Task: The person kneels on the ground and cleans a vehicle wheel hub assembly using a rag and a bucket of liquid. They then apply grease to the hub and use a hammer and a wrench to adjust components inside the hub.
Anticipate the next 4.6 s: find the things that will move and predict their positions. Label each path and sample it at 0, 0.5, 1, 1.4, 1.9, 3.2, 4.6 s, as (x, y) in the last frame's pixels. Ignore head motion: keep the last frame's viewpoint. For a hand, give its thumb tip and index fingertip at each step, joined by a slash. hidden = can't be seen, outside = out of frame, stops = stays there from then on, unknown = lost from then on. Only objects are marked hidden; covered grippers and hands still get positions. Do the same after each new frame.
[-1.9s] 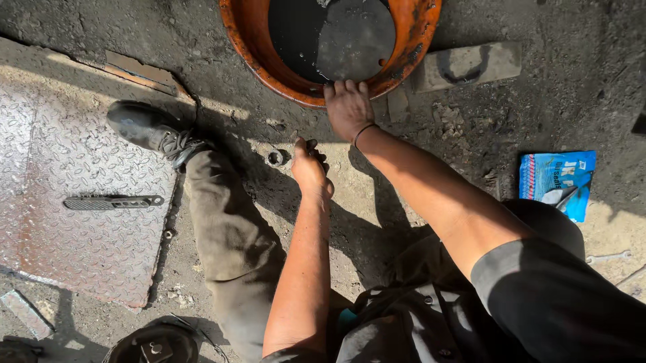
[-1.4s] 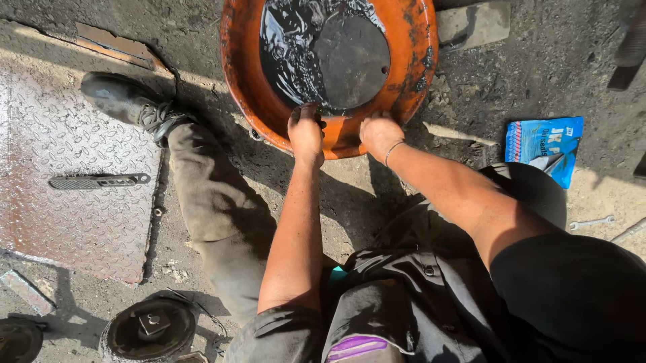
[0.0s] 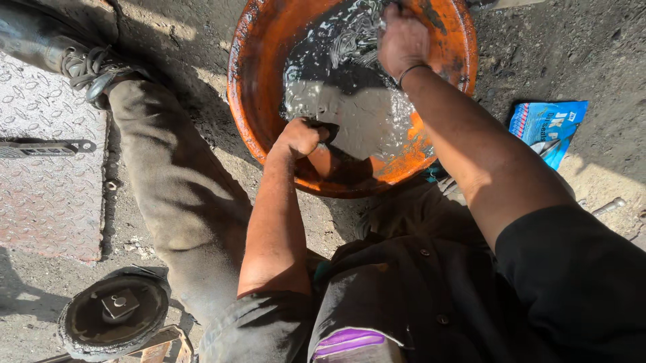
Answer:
round metal cover plate: (348, 106) (347, 122) (332, 121) (329, 116) (353, 119) (324, 98) (322, 100)
gray cotton rag: (363, 35) (365, 62) (375, 61) (374, 97) (357, 71) (348, 89) (306, 76)
left hand: (322, 134)/(322, 132) (331, 132)/(322, 133) (324, 123)/(304, 139) (318, 122)/(308, 125) (342, 161)/(336, 160) (309, 117)/(312, 144) (314, 133)/(310, 152)
right hand: (380, 33)/(387, 16) (385, 84)/(385, 65) (373, 102)/(371, 72) (386, 85)/(380, 79) (341, 86)/(354, 65) (334, 87)/(344, 105) (295, 74)/(307, 70)

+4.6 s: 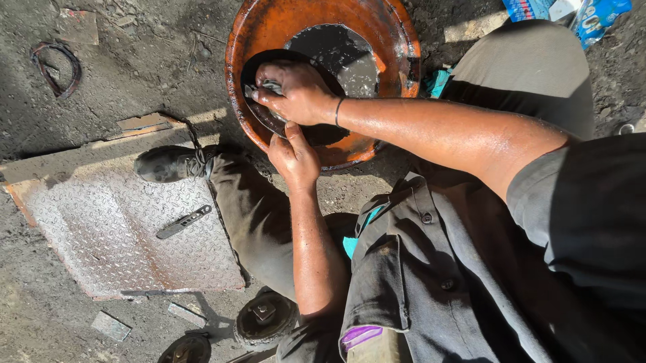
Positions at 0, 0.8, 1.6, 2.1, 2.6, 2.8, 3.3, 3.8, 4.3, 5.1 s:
round metal cover plate: (295, 99) (284, 102) hidden hidden hidden hidden (307, 94) (321, 101) (305, 108) (320, 116)
gray cotton rag: (266, 90) (309, 108) (288, 51) hidden hidden hidden (283, 124) (287, 112) (314, 98) (274, 92)
right hand: (256, 93)/(267, 86) (303, 105)/(313, 103) (298, 75)/(306, 69) (294, 116)/(298, 109) (282, 121)/(288, 97) (280, 111)/(287, 82) (291, 121)/(288, 110) (278, 110)/(281, 93) (297, 84)/(298, 79) (270, 96)/(274, 81)

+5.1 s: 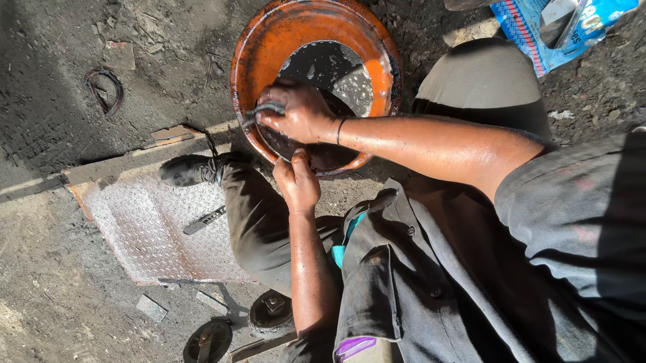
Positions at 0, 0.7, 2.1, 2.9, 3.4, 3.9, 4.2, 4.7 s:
round metal cover plate: (308, 129) (289, 122) (326, 103) (291, 125) (312, 121) (296, 121) (293, 114) (315, 124)
gray cotton rag: (264, 111) (340, 98) (300, 57) (314, 72) (273, 97) (333, 80) (333, 78) (291, 123)
left hand: (297, 151)/(304, 160) (294, 143)/(296, 138) (331, 117)/(337, 114) (300, 146)/(307, 143) (315, 146)/(324, 145) (295, 144)/(301, 140) (281, 147)/(288, 141) (268, 122)/(292, 129)
right hand: (261, 115)/(265, 102) (317, 77)/(303, 81) (294, 68)/(301, 52) (309, 81)/(322, 60) (271, 108)/(275, 94) (347, 68)/(336, 60) (308, 68)/(317, 69) (307, 125)/(298, 112)

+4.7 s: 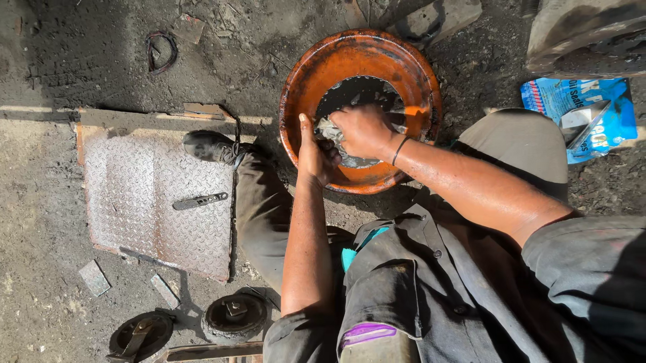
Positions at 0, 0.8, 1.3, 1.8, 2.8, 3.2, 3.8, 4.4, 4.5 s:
round metal cover plate: (348, 141) (336, 133) (359, 136) (350, 135) (322, 130) (238, 124) (217, 248) (207, 240) (207, 240)
gray cotton rag: (331, 131) (358, 101) (344, 92) (346, 103) (379, 119) (391, 124) (409, 137) (389, 137) (391, 135)
handful of greasy bolts: (329, 153) (335, 165) hidden hidden hidden hidden hidden (180, 185) (211, 132)
left hand: (307, 125)/(325, 139) (330, 154)/(335, 156) (345, 162)/(352, 162) (328, 148)/(333, 154) (298, 148)/(306, 157) (210, 170)/(224, 169) (213, 259)/(222, 257) (176, 183)/(176, 175) (214, 135)/(220, 133)
right hand: (344, 138)/(341, 124) (351, 121)/(361, 107) (344, 101)/(350, 95) (345, 101)/(355, 97) (368, 109)/(381, 107) (384, 110)/(396, 103) (396, 127)/(408, 115) (380, 132)/(391, 121) (383, 129)/(395, 119)

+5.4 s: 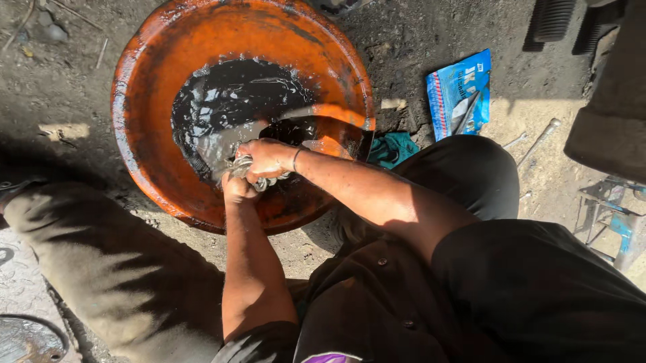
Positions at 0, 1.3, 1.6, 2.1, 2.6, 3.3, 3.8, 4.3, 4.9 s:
gray cotton rag: (247, 169) (298, 133) (289, 148) (263, 134) (287, 123) (293, 132) (233, 134) (235, 129) (277, 147)
handful of greasy bolts: hidden (264, 144) (264, 153) (269, 152) (275, 154) hidden hidden hidden hidden
left hand: (247, 152)/(252, 149) (264, 148)/(261, 148) (255, 152)/(255, 146) (256, 132)/(268, 132) (264, 142)/(267, 134) (230, 145)/(231, 141) (236, 123)/(249, 112) (200, 116)/(223, 110) (184, 138)/(202, 125)
right hand: (254, 180)/(241, 158) (276, 121)/(277, 117) (290, 152)/(285, 140) (262, 127)/(259, 108) (277, 89)/(288, 71) (299, 133)/(289, 112) (234, 143)/(226, 119) (220, 163)/(216, 159) (262, 161)/(266, 162)

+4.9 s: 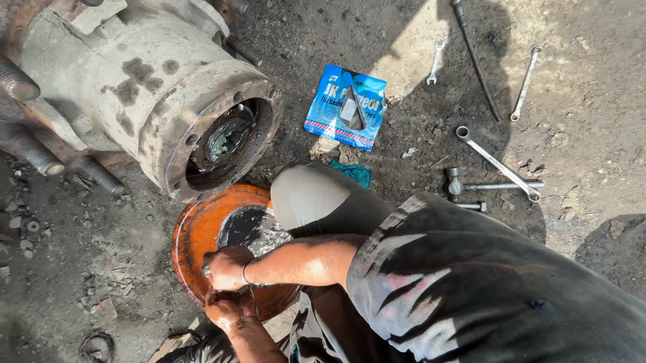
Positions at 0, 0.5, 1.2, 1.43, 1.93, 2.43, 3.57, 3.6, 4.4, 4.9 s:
gray cotton rag: (209, 267) (208, 275) (226, 231) (236, 231) (235, 250) (229, 209) (238, 228) (232, 226) (226, 237) (228, 239)
handful of greasy bolts: hidden hidden (237, 268) (236, 266) (246, 262) (240, 234) hidden hidden (222, 267) (224, 274)
left hand: (215, 284)/(219, 272) (213, 290)/(216, 275) (220, 258)/(225, 249) (212, 255)/(217, 246) (227, 252)/(228, 245) (222, 224)/(235, 229) unknown
right hand: (201, 280)/(213, 276) (201, 288)/(207, 272) (214, 241)/(211, 228) (217, 230)/(220, 228) (246, 252)/(221, 241) (236, 215)/(214, 208) (240, 237)/(220, 232) (240, 236)/(222, 228) (230, 245)/(228, 229) (235, 243)/(236, 233)

